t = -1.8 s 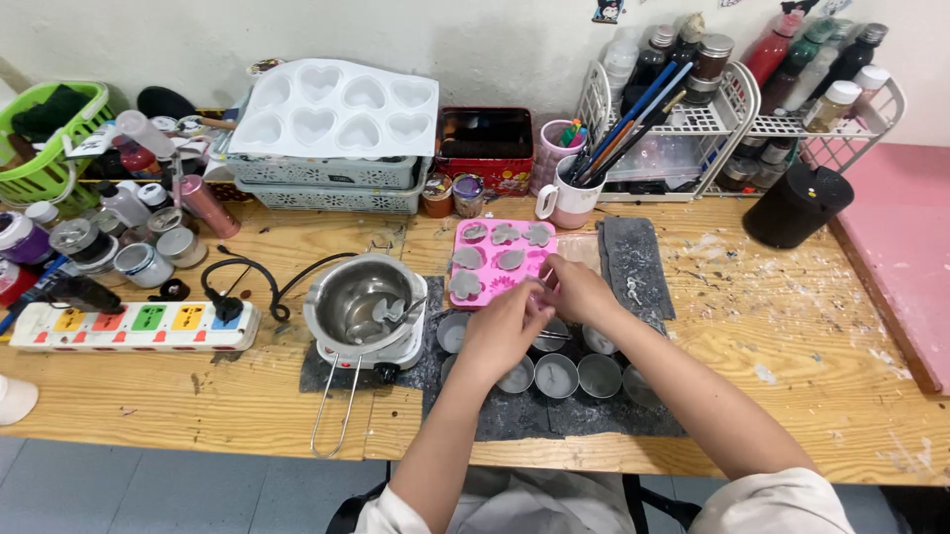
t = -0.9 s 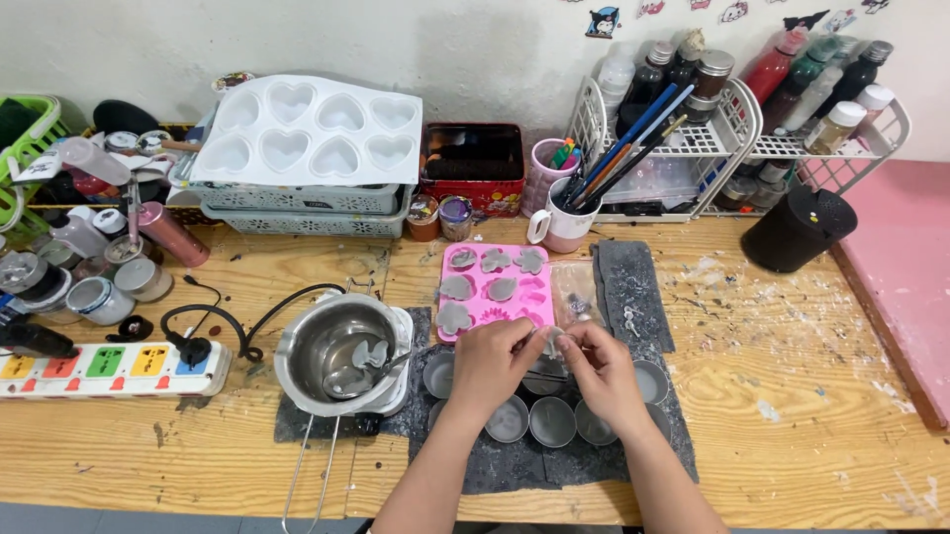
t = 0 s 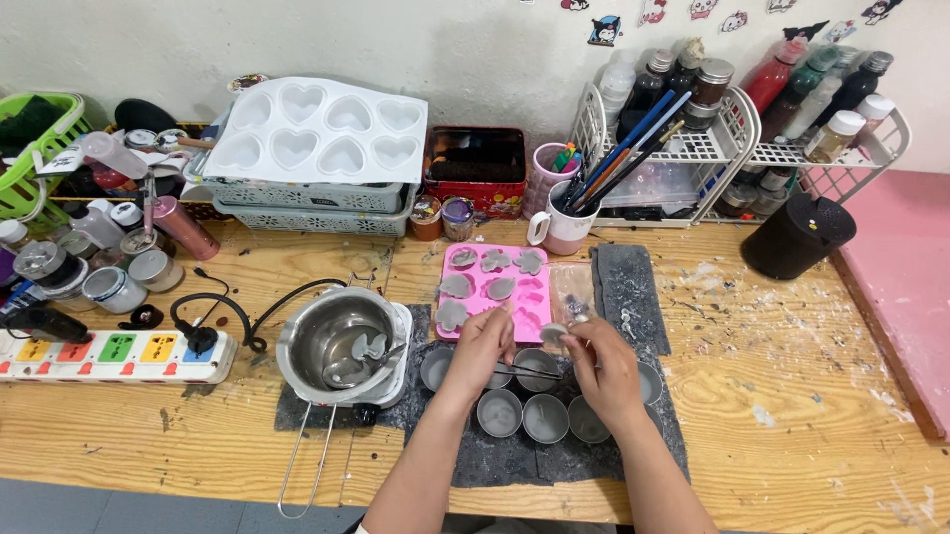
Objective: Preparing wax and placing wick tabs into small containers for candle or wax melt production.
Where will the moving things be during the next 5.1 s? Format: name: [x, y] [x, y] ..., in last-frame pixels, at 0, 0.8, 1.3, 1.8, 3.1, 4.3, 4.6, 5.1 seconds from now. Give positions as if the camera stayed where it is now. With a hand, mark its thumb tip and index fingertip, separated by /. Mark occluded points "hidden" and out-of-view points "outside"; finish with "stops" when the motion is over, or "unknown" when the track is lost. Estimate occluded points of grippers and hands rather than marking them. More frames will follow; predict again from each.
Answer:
grey wax piece: [554, 338] [556, 336] [562, 343] [564, 345] hidden [545, 314] [545, 326] [546, 323]
left hand: [506, 305]/[499, 340] [362, 329]/[336, 302] [564, 339]/[546, 342] [564, 335]/[554, 334] [515, 307]/[523, 325] [540, 321]/[549, 301] [537, 330]/[541, 309] [540, 330]/[542, 324]
right hand: [565, 337]/[570, 334] [568, 335]/[572, 331] [575, 339]/[569, 341] [576, 326]/[578, 358] [374, 357]/[358, 335] [566, 326]/[573, 302] [560, 335]/[561, 319] [557, 333]/[560, 318]

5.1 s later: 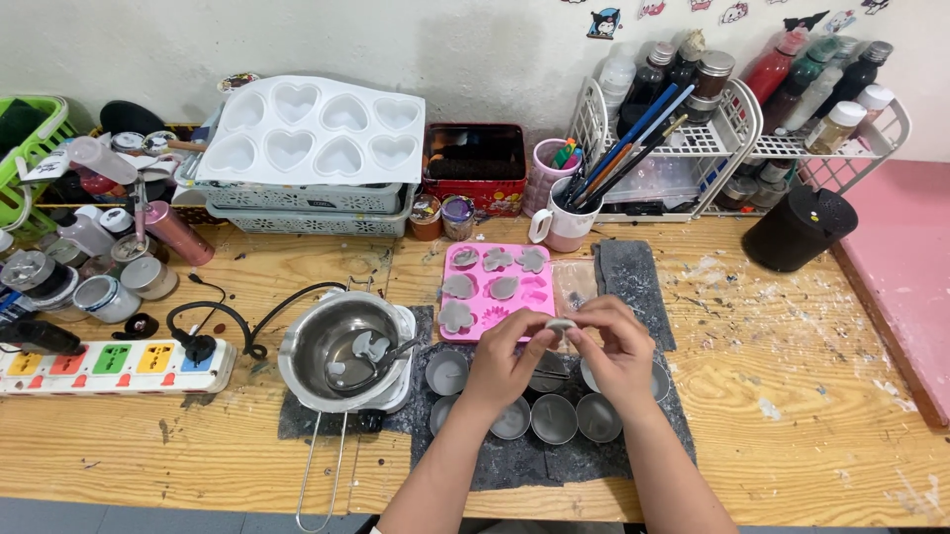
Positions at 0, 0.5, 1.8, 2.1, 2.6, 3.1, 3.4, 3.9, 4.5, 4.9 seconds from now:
grey wax piece: [560, 325] [550, 331] [557, 334] [538, 344] [393, 391] [345, 376] [328, 376] [328, 376] hidden hidden
metal spoon: [383, 365] [383, 365] [383, 365] [383, 365] [383, 365] [383, 365] [383, 365] [382, 354] [363, 348] [377, 356]
left hand: [552, 331]/[553, 325] [542, 326]/[533, 341] [547, 328]/[543, 344] [529, 340]/[530, 349] [449, 466]/[457, 477] [368, 481]/[380, 480] [300, 458]/[365, 465] [333, 453]/[375, 458] [371, 452]/[387, 453] [386, 449]/[399, 455]
right hand: [569, 333]/[572, 318] [557, 326]/[554, 335] [566, 324]/[554, 340] [545, 345]/[547, 331] [430, 388]/[419, 375] [352, 362]/[353, 353] [345, 369]/[348, 346] [373, 363]/[382, 346] [367, 355]/[358, 343] [389, 358]/[381, 353]

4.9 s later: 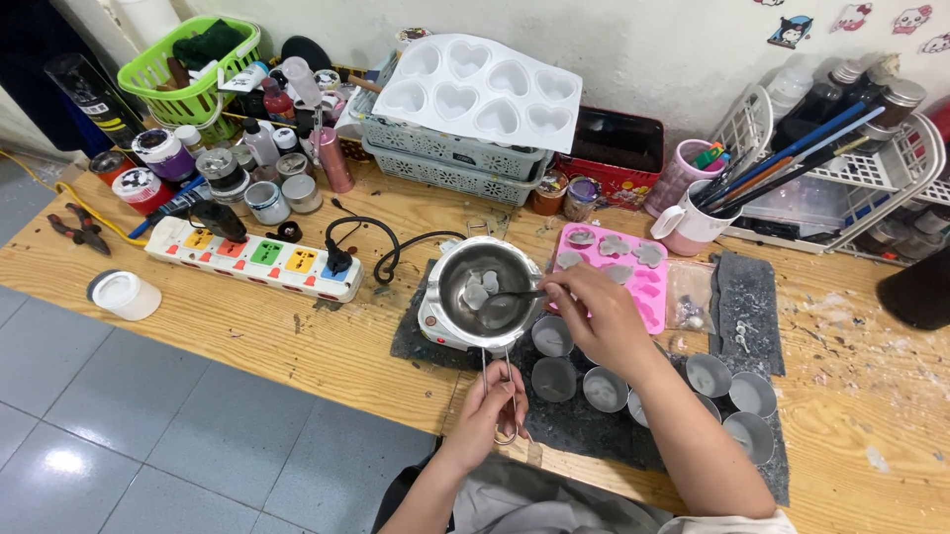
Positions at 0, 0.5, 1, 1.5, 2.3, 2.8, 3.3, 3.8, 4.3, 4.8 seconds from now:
metal spoon: [521, 294] [525, 302] [533, 278] [530, 262] [526, 297] [532, 277] [532, 278] [523, 286] [525, 284] [526, 267]
left hand: [508, 380]/[518, 390] [515, 383]/[524, 392] [515, 383]/[526, 387] [512, 382]/[526, 384] [519, 383]/[532, 384] [514, 378]/[527, 379] [517, 378]/[528, 378] [524, 381]/[533, 381] [523, 379]/[532, 379] [528, 364]/[536, 359]
right hand: [553, 291]/[545, 285] [553, 273]/[547, 280] [577, 259]/[570, 261] [568, 274]/[563, 270] [554, 282]/[550, 283] [579, 262]/[569, 264] [568, 291]/[564, 285] [548, 287]/[547, 282] [572, 262]/[560, 268] [551, 291]/[546, 275]

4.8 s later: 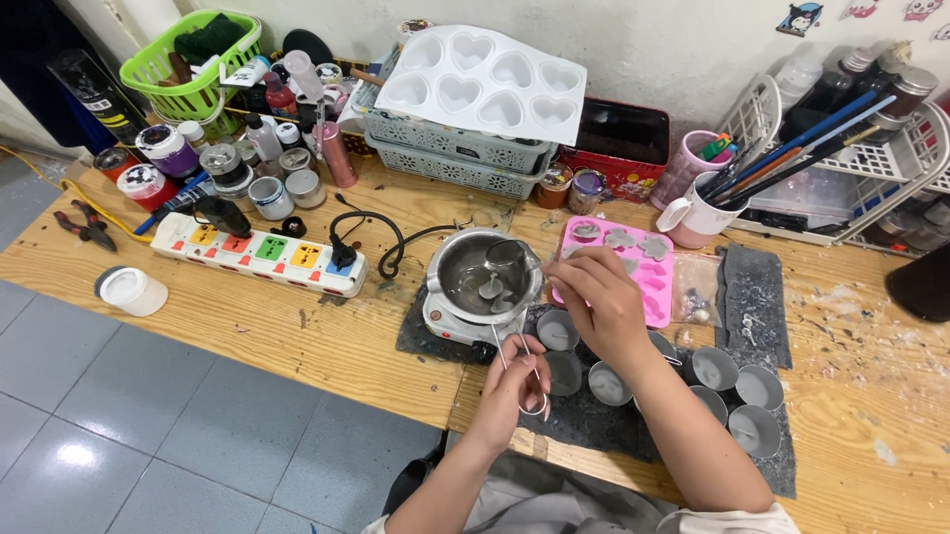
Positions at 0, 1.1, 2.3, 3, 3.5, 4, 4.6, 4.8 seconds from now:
steel melting pot with wire handle: [484, 277] [496, 282] stops
metal spoon: [528, 260] [533, 277] [538, 292] [545, 263] [535, 275] [533, 274] [522, 277] [521, 278]
left hand: [530, 357]/[538, 352] [539, 369]/[548, 365] [552, 370]/[562, 368] stops
right hand: [554, 284]/[549, 267] [556, 307]/[554, 290] [572, 267]/[560, 273] [577, 285]/[570, 270] [557, 291]/[553, 279] [568, 287]/[564, 276] [549, 303]/[542, 287] [550, 315]/[539, 294]

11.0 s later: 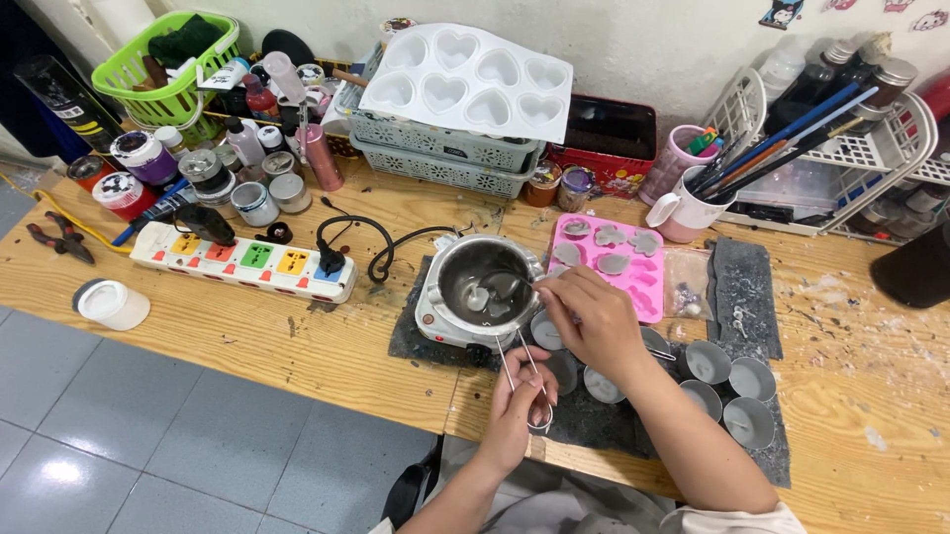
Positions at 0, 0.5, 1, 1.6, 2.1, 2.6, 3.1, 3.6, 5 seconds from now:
metal spoon: [521, 283] [523, 267] [515, 273] [506, 280] [518, 276] [520, 277] [519, 298] [520, 264] [521, 279]
right hand: [544, 293]/[541, 285] [558, 285]/[551, 273] [540, 301]/[535, 285] [539, 303]/[533, 288] [551, 299]/[548, 283] [556, 294]/[553, 282] [563, 274]/[549, 278] [557, 297]/[547, 277] [547, 305]/[545, 288]

